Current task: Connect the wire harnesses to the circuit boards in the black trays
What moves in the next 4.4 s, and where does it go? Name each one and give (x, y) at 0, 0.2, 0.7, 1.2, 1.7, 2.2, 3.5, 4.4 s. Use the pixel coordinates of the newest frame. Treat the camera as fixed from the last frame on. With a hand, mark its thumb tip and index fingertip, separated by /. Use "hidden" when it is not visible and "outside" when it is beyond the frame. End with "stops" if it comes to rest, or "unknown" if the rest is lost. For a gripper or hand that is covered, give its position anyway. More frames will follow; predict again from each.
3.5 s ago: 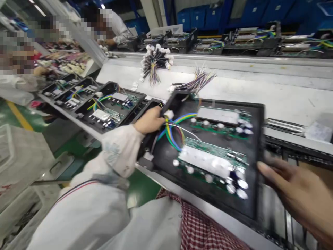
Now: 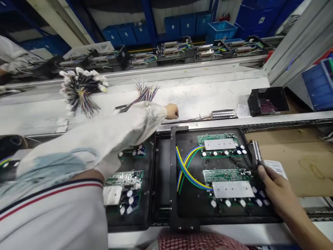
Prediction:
black tray with circuit boards: (219, 175) (208, 174) (205, 170) stops
short thin jumper wire: hidden hidden (188, 112) (189, 107) (190, 109) (193, 109) (201, 135) hidden
left hand: (176, 117)/(178, 117) (187, 120)/(187, 119) (186, 113)/(186, 112) (189, 109)/(189, 108) (189, 111)/(190, 111) (191, 112)/(192, 112) (196, 136)/(199, 134) (192, 119)/(191, 118)
right hand: (257, 165)/(251, 162) (246, 167)/(245, 162) (218, 111)/(217, 111) (188, 108)/(191, 108) (186, 111)/(192, 110) (196, 117)/(198, 114) (203, 135)/(203, 137) (203, 136)/(203, 138)

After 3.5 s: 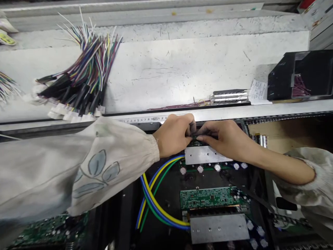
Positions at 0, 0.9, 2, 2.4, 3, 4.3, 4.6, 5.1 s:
short thin jumper wire: hidden hidden (181, 81) hidden hidden (203, 198) (204, 200) (204, 202)
left hand: (187, 137)/(192, 135) (183, 105)/(180, 103) (167, 87)/(173, 85) unknown
right hand: (199, 137)/(199, 139) (198, 139)/(198, 142) (199, 140)/(197, 144) (200, 141)/(199, 144) (196, 139)/(196, 143) (210, 202)/(205, 201) stops

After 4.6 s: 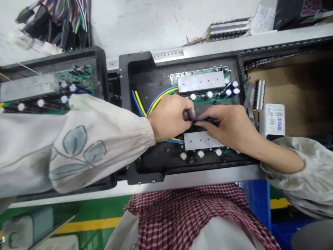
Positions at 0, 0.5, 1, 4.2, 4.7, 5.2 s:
left hand: (188, 122)/(190, 122) (187, 123)/(192, 121) (188, 156)/(188, 151) (45, 10)/outside unknown
right hand: (199, 122)/(194, 122) (198, 123)/(195, 122) (201, 123)/(197, 125) (215, 107)/(225, 113) (110, 34)/(141, 58) (137, 52)/(167, 79)

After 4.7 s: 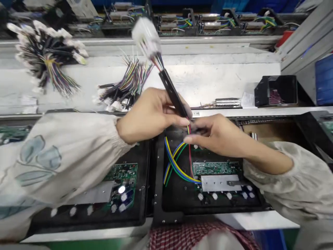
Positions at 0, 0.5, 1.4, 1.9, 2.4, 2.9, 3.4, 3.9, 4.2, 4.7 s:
wire harness with white connector: (174, 97) (180, 105) (169, 105) (169, 104) (176, 105) (173, 104) stops
left hand: (191, 121)/(187, 112) (189, 119)/(188, 114) (178, 113)/(174, 108) (178, 112)/(174, 109) (182, 114)/(180, 112) (180, 112)/(180, 112) (181, 112)/(181, 113) stops
right hand: (188, 136)/(192, 137) (190, 134)/(203, 146) (192, 127)/(194, 128) (193, 128)/(195, 129) (191, 126)/(191, 125) (190, 139)/(193, 138) (191, 128)/(191, 128) (192, 131)/(194, 130) (183, 141)/(188, 143) (206, 124)/(208, 125)

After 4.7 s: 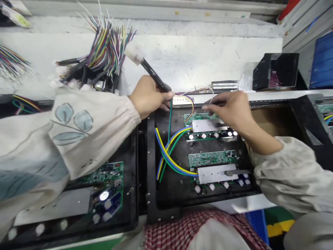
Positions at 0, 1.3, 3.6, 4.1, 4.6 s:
wire harness with white connector: (162, 85) (163, 87) (164, 116) (171, 111) (171, 111)
left hand: (174, 95)/(173, 96) (175, 96)/(175, 97) (165, 107)/(169, 111) (165, 114)/(160, 109) (195, 175)/(190, 159)
right hand: (202, 111)/(205, 113) (197, 110)/(202, 111) (187, 115)/(183, 114) (185, 118)/(184, 117) (187, 197)/(200, 198)

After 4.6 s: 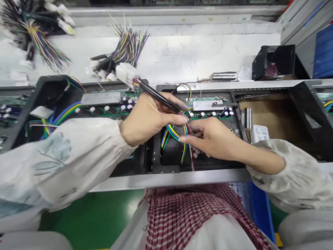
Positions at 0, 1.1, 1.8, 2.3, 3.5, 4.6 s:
left hand: (186, 118)/(183, 109) (176, 120)/(170, 117) (180, 116)/(175, 116) (179, 115)/(176, 115) stops
right hand: (181, 139)/(191, 143) (191, 135)/(192, 134) (193, 136)/(192, 137) (190, 137)/(193, 136) (184, 143)/(188, 143) (189, 131)/(192, 133)

